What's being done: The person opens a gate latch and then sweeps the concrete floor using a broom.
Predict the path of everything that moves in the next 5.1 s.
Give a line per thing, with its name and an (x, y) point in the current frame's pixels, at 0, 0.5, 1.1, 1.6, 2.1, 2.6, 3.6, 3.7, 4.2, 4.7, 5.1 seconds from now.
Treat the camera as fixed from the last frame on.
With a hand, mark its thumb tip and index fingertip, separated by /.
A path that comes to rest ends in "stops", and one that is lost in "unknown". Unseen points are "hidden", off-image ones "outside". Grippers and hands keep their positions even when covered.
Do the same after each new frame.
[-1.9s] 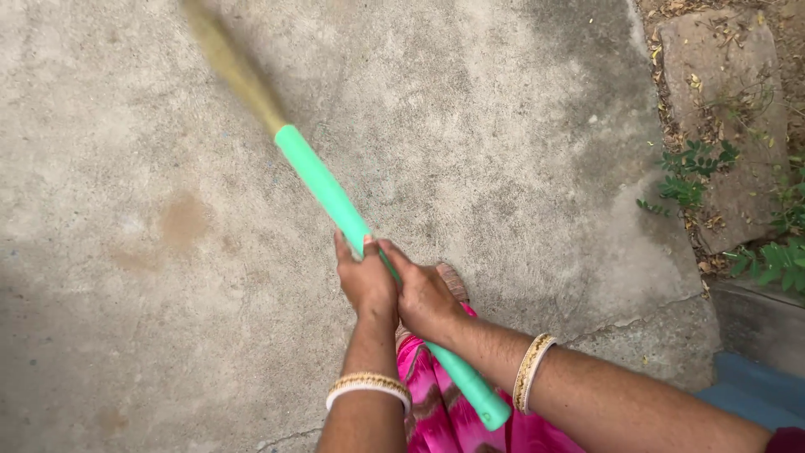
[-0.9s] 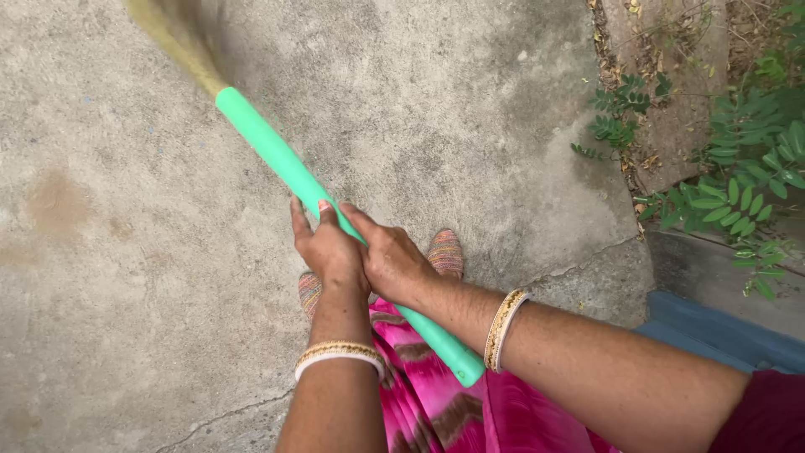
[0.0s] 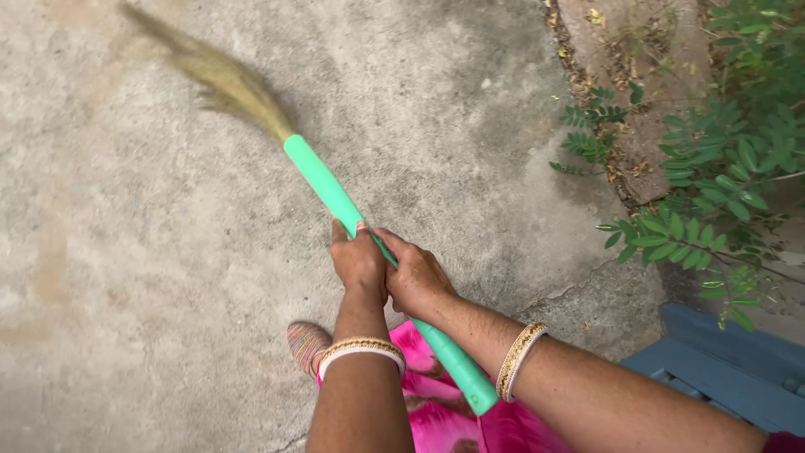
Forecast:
grass broom with green handle: (318, 176) (463, 96) (214, 219) (161, 324) (250, 150) (265, 123) (149, 213) (140, 179) outside outside outside
left hand: (357, 227)/(332, 224) (457, 171)/(437, 146) (299, 257)/(292, 261) (231, 334)/(254, 326) (291, 196)/(296, 201) (323, 188)/(304, 188) (226, 240)/(241, 240) (209, 214)/(224, 217) (49, 288)/(70, 286) (37, 286)/(35, 282) (50, 211)/(41, 191)
right hand: (375, 260)/(375, 230) (456, 192)/(452, 173) (327, 301)/(301, 257) (247, 353)/(221, 336) (308, 242)/(319, 207) (338, 238)/(336, 194) (233, 267)/(227, 237) (215, 248)/(214, 215) (48, 319)/(53, 275) (19, 315)/(30, 273) (43, 255)/(63, 201)

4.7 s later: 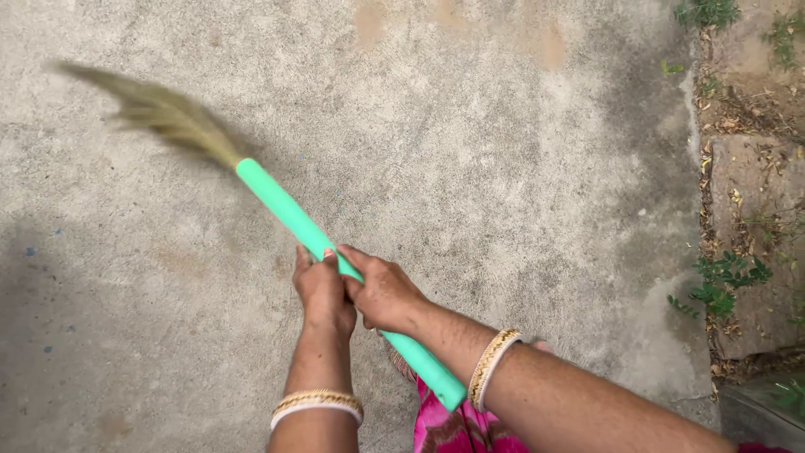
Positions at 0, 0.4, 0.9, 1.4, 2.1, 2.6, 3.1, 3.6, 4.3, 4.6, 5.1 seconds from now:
grass broom with green handle: (280, 203) (368, 126) (169, 196) (335, 56) (116, 101) (111, 65) outside outside outside outside outside
left hand: (327, 253)/(301, 243) (377, 199)/(359, 176) (239, 231)/(210, 230) (363, 120)/(336, 112) (208, 166)/(171, 169) (181, 128)/(156, 127) (182, 86)/(171, 70) (14, 121)/outside outside outside outside
right hand: (342, 281)/(340, 243) (378, 238)/(396, 197) (267, 261)/(249, 222) (372, 152)/(378, 124) (224, 185)/(206, 152) (173, 138)/(172, 112) (163, 121)/(197, 94) outside/(27, 120) outside outside outside

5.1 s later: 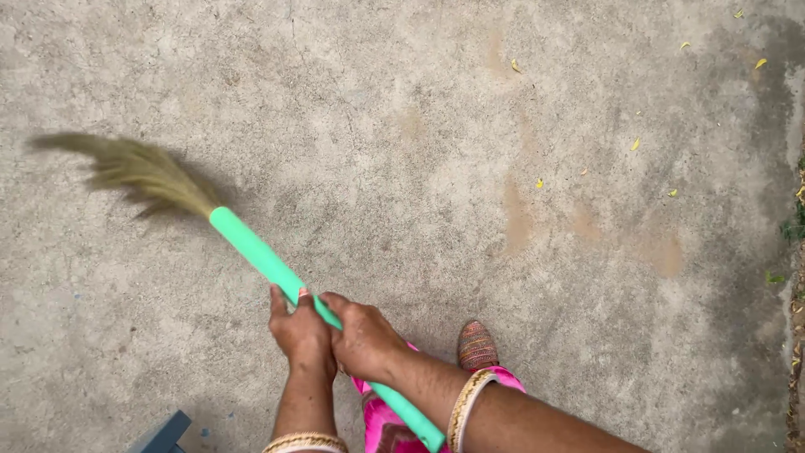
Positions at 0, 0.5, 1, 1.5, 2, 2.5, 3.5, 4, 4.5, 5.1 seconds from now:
grass broom with green handle: (250, 247) (345, 159) (60, 272) (195, 191) (96, 183) (115, 158) (60, 43) outside outside outside
left hand: (305, 294)/(273, 287) (362, 236)/(343, 208) (154, 309)/(128, 313) (241, 252)/(223, 239) (172, 258)/(141, 244) (192, 209)/(162, 210) (148, 105)/(116, 108) (193, 63)/(167, 54) (130, 48)/(115, 42) outside
right hand: (327, 329)/(323, 295) (350, 279)/(367, 244) (177, 342)/(173, 301) (245, 296)/(258, 263) (189, 309)/(192, 261) (183, 233)/(194, 207) (151, 130)/(158, 106) (177, 79)/(201, 71) (95, 83)/(130, 50) outside

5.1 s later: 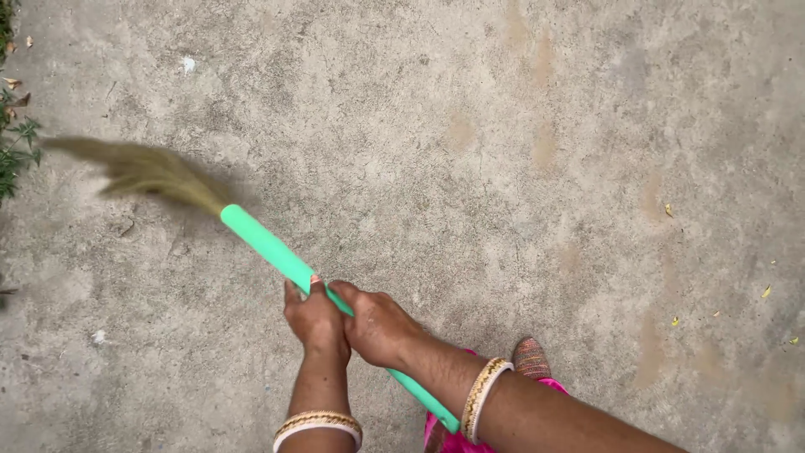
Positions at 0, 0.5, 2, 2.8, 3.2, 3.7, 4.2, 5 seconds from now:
grass broom with green handle: (263, 242) (372, 144) (388, 45) outside outside outside (592, 15) (586, 84)
left hand: (312, 285)/(287, 283) (403, 224)/(371, 204) (417, 118)/(385, 107) (476, 67)/(455, 50) (342, 22)/(318, 18) outside (551, 57)/(537, 48) (553, 140)/(529, 127)
right hand: (341, 314)/(331, 283) (406, 276)/(413, 233) (449, 139)/(444, 109) (462, 80)/(483, 71) (353, 49)/(361, 27) outside (551, 44)/(550, 63) (582, 167)/(582, 154)

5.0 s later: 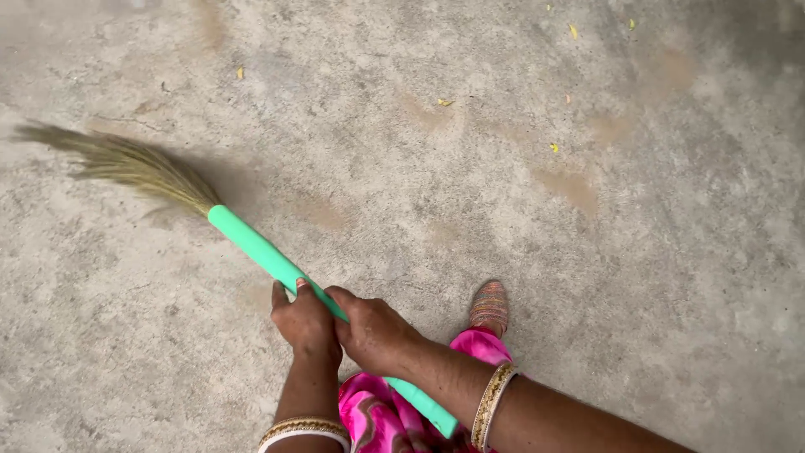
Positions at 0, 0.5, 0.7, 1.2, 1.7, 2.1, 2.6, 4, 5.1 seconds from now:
grass broom with green handle: (250, 240) (470, 113) (463, 105) (436, 155) (575, 101) (466, 153) (536, 206) (646, 251) (656, 329)
left hand: (301, 284)/(280, 285) (470, 178)/(441, 164) (478, 177)/(445, 164) (457, 207)/(424, 209) (553, 161)/(525, 141) (483, 225)/(446, 209) (529, 262)/(495, 244) (636, 295)/(596, 276) (643, 376)/(602, 354)
right hand: (334, 322)/(324, 295) (493, 217)/(487, 201) (500, 221)/(488, 196) (506, 238)/(490, 221) (569, 199)/(568, 184) (507, 281)/(503, 243) (563, 311)/(562, 293) (680, 350)/(667, 335) outside/(709, 420)

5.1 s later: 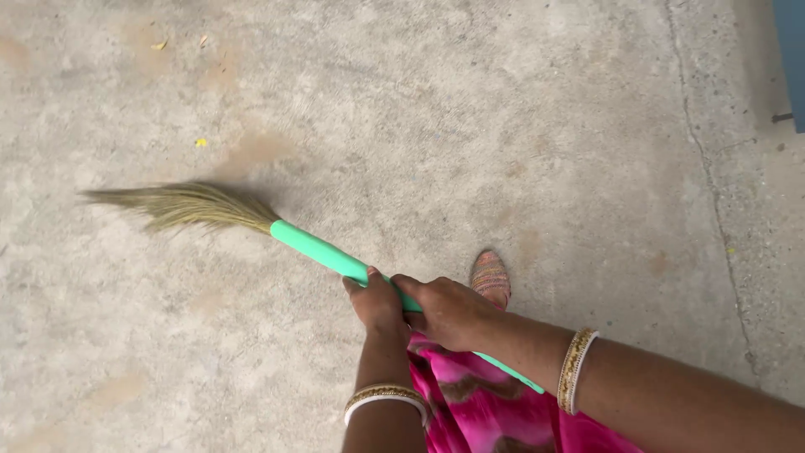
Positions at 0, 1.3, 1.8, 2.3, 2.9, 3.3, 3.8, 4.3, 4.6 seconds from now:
grass broom with green handle: (312, 248) (418, 103) (418, 132) (448, 30) (399, 89) (239, 17) (382, 31) outside outside
left hand: (371, 271)/(347, 277) (452, 152)/(432, 151) (452, 172)/(427, 175) (470, 114)/(426, 89) (375, 158)/(373, 125) (263, 99)/(240, 73) (361, 104)/(360, 73) (329, 2)/outside outside
right hand: (402, 321)/(392, 286) (481, 197)/(477, 173) (495, 215)/(487, 189) (467, 166)/(480, 127) (344, 177)/(372, 155) (244, 128)/(259, 100) (330, 102)/(349, 92) (327, 35)/outside (425, 30)/(450, 13)

